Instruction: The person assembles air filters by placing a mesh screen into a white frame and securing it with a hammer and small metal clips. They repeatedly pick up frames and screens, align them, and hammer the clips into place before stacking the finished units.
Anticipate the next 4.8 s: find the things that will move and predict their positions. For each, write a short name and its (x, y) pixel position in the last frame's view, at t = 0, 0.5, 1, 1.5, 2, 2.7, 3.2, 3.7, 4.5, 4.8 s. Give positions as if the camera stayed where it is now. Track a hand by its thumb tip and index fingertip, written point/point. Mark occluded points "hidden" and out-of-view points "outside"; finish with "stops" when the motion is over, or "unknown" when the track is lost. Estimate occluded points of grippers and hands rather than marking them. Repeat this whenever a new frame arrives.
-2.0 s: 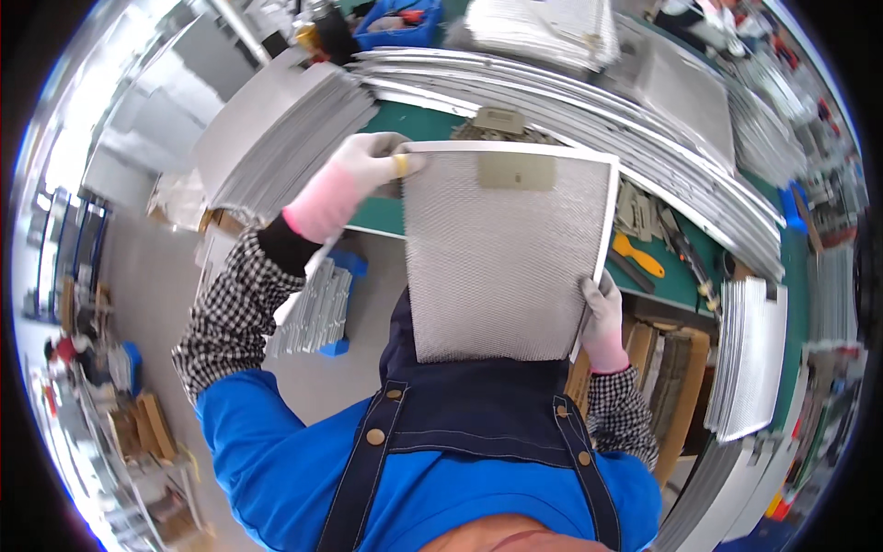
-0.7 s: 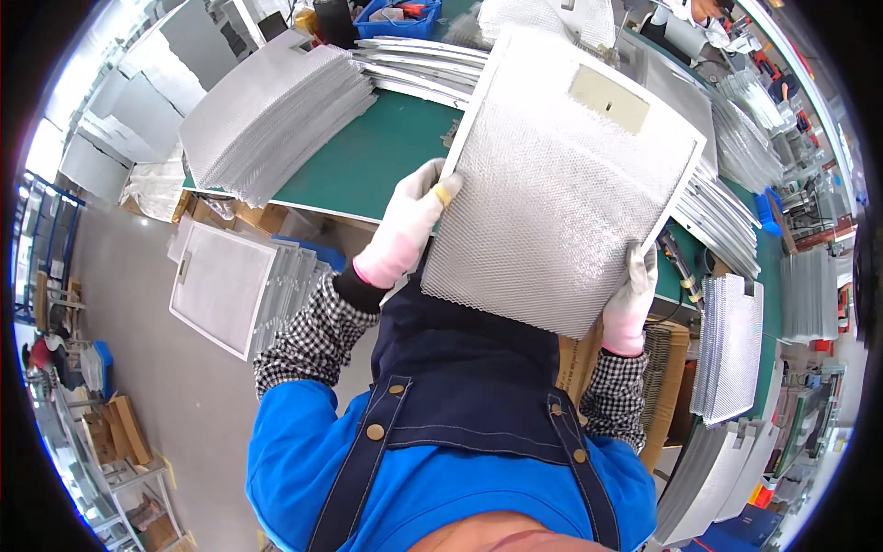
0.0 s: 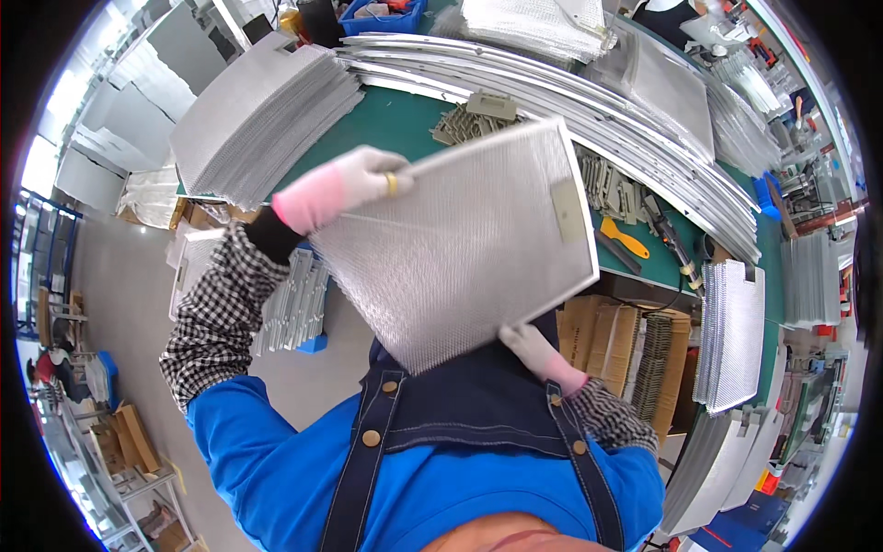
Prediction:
white-framed mesh filter: (462, 241) (514, 288) (500, 283) (477, 277) (477, 253) (459, 98) (472, 106) (483, 252) (459, 249) (457, 251)
left hand: (418, 180)/(416, 174) (489, 210)/(485, 196) (421, 208)/(413, 199) (402, 210)/(409, 197) (402, 214)/(392, 203) (368, 206)/(371, 202) (452, 227)/(451, 214) (427, 189)/(442, 170) (419, 196)/(412, 187) (434, 183)/(422, 177)
right hand: (506, 326)/(502, 317) (544, 216)/(552, 206) (510, 209)/(528, 199) (438, 203)/(449, 188) (474, 176)/(457, 144) (587, 155)/(596, 123) (587, 88)/(582, 69) (507, 202)/(498, 191) (495, 188)/(493, 182) (483, 176)/(483, 173)

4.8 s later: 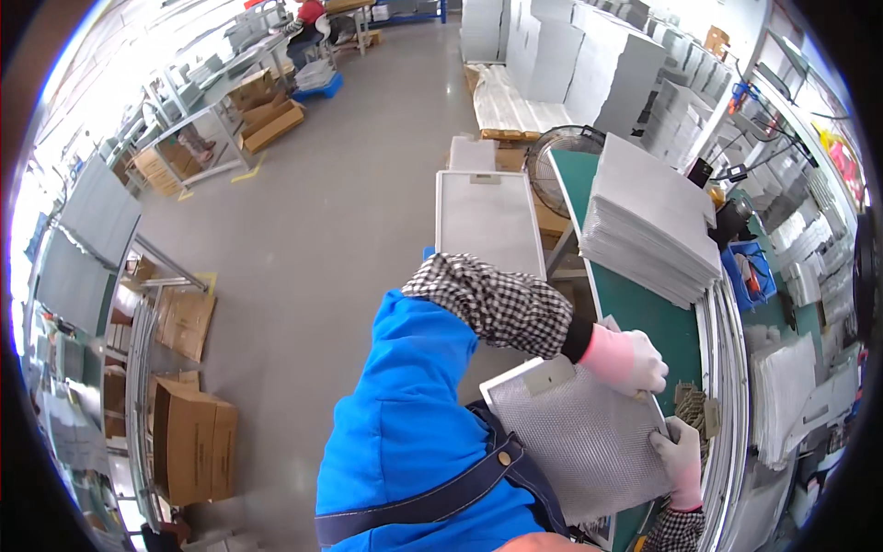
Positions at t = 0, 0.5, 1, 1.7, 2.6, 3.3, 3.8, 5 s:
white-framed mesh filter: (579, 442) (575, 427) (575, 415) (584, 435) (576, 434) (727, 464) (628, 486) (622, 487)
left hand: (638, 401)/(640, 387) (630, 410)/(634, 401) (638, 428)/(644, 416) (647, 470)/(651, 457) (623, 484)/(645, 463) (740, 363)/(737, 364) (651, 405)/(651, 404) (671, 457)/(680, 444)
right hand: (653, 438)/(654, 435) (648, 424)/(649, 427) (649, 445)/(652, 440) (654, 494)/(654, 494) (695, 503)/(689, 501) outside (698, 522)/(703, 512) (672, 533)/(676, 527)

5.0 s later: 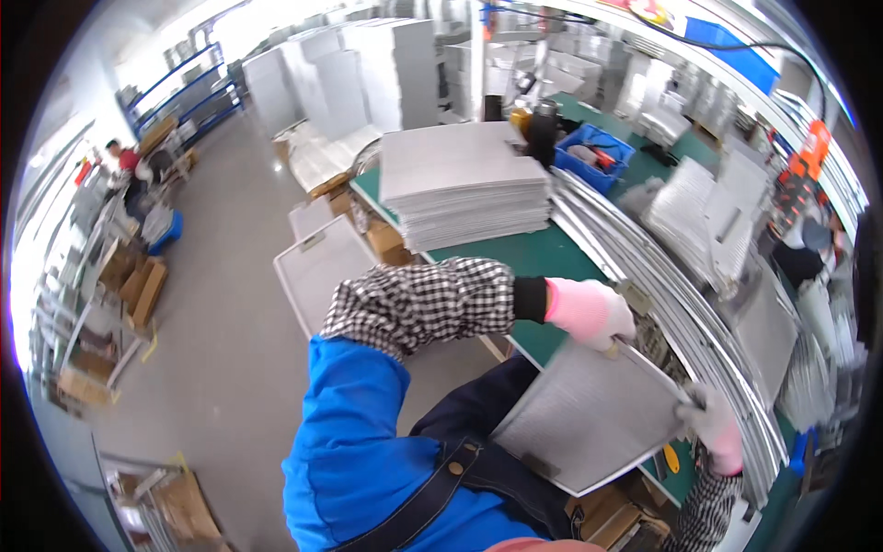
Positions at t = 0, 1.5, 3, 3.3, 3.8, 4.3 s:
white-framed mesh filter: (593, 414) (602, 429) (605, 320) (584, 283) stops
hammer with black grip: hidden (666, 450) (642, 414) (674, 399) (727, 335) (696, 410)
left hand: (616, 360)/(620, 343) (599, 396)/(618, 381) (675, 350)/(682, 334) (662, 360)/(674, 329) (667, 355)/(664, 332) (669, 350)/(667, 319)
right hand: (682, 413)/(683, 405) (641, 420)/(624, 391) (638, 403)/(644, 402) (663, 393)/(671, 377) (715, 358)/(719, 329) (722, 393)/(710, 392)

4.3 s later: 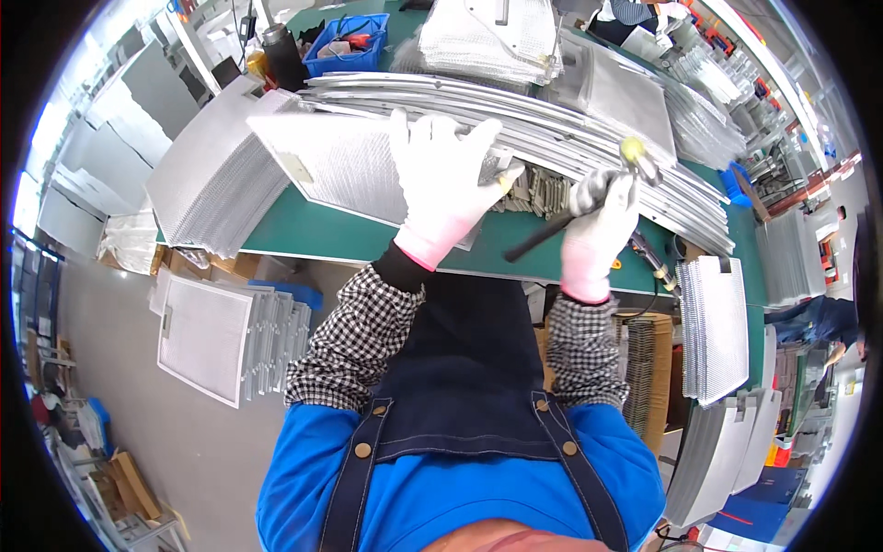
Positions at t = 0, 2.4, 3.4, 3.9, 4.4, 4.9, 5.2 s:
white-framed mesh filter: (366, 168) (374, 158) (354, 182) (352, 268) (451, 275) (488, 274) (484, 276)
hammer with black grip: (582, 204) (566, 249) stops
power screwdriver with grey screw feeder: (517, 14) (571, 41) (485, 70) (482, 76) (480, 82) (477, 89) (467, 94)
left hand: (510, 164)/(484, 137) (519, 182)/(512, 161) (515, 185)/(509, 158) (232, 262)/(232, 241) (400, 194)/(417, 190) (471, 230)/(473, 200) (461, 233)/(461, 217)
right hand: (604, 170)/(588, 177) outside outside unknown

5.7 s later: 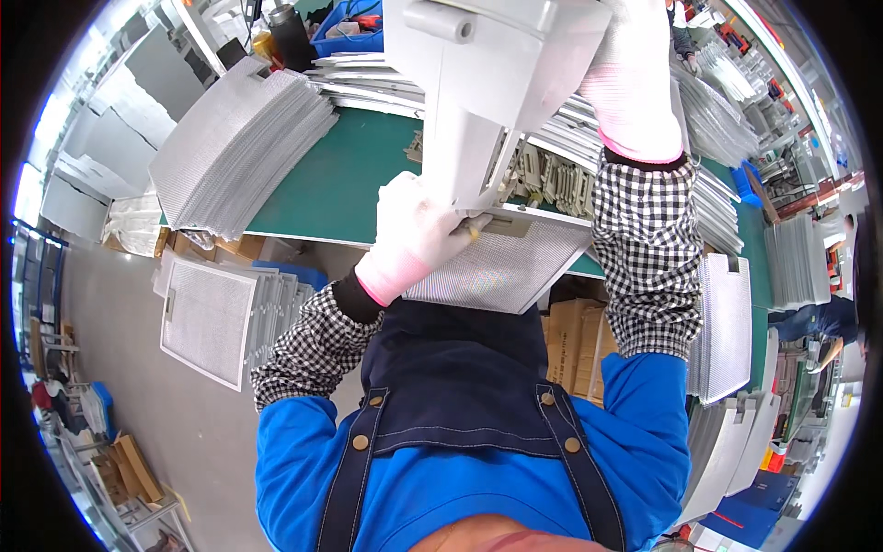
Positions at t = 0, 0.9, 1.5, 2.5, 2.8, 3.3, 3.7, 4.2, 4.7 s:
white-framed mesh filter: (497, 262) (476, 248) (354, 166) (208, 321) stops
power screwdriver with grey screw feeder: (490, 76) (526, 59) hidden outside stops
notched fine mesh sheet: (210, 131) (210, 131) (210, 131) (210, 131) (210, 131) (162, 98) (377, 157) (483, 232) (479, 232)
notched coarse mesh sheet: hidden hidden hidden hidden (744, 124) (780, 187) (702, 227) (529, 250) (493, 254)
left hand: (478, 219)/(483, 196) (440, 203)/(406, 153) (259, 188)/(267, 183) (134, 312)/(119, 327) (261, 94)/(251, 72) (203, 10)/outside (245, 82)/(291, 35) (399, 134)/(440, 140) (393, 134)/(450, 134)
right hand: outside outside (668, 118)/(685, 132) (741, 154)/(738, 133) (741, 192)/(743, 166) (769, 247)/(774, 231) (715, 240)/(712, 223) (578, 262)/(574, 245) (553, 270)/(548, 252)

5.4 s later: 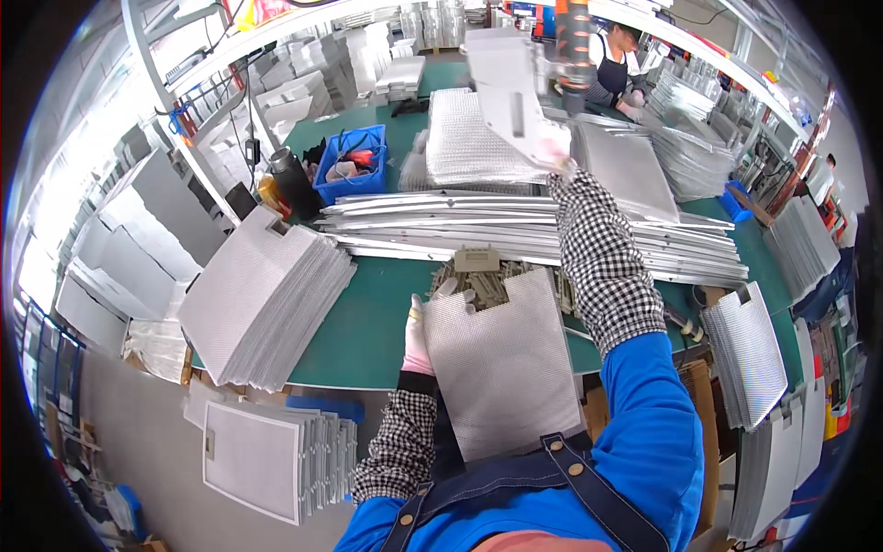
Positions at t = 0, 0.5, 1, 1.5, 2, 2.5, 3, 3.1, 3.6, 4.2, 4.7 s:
notched shiny mesh sheet: (483, 135) (483, 135) (486, 131) (496, 121) (499, 227) (514, 380) (496, 364) stops
translucent mesh sheet: (624, 168) (624, 168) (624, 168) (624, 168) (624, 168) (624, 168) (624, 168) (624, 168) (624, 168) (623, 166) (694, 155)
right hand: (528, 136)/(549, 124) (516, 141)/(528, 111) (536, 137)/(547, 118) (550, 102)/(558, 85) (565, 217)/(562, 204) (570, 378)/(561, 366) (614, 313)/(613, 298) (653, 229)/(657, 216) (637, 184)/(662, 167) (661, 178)/(663, 177) (705, 214)/(708, 197)

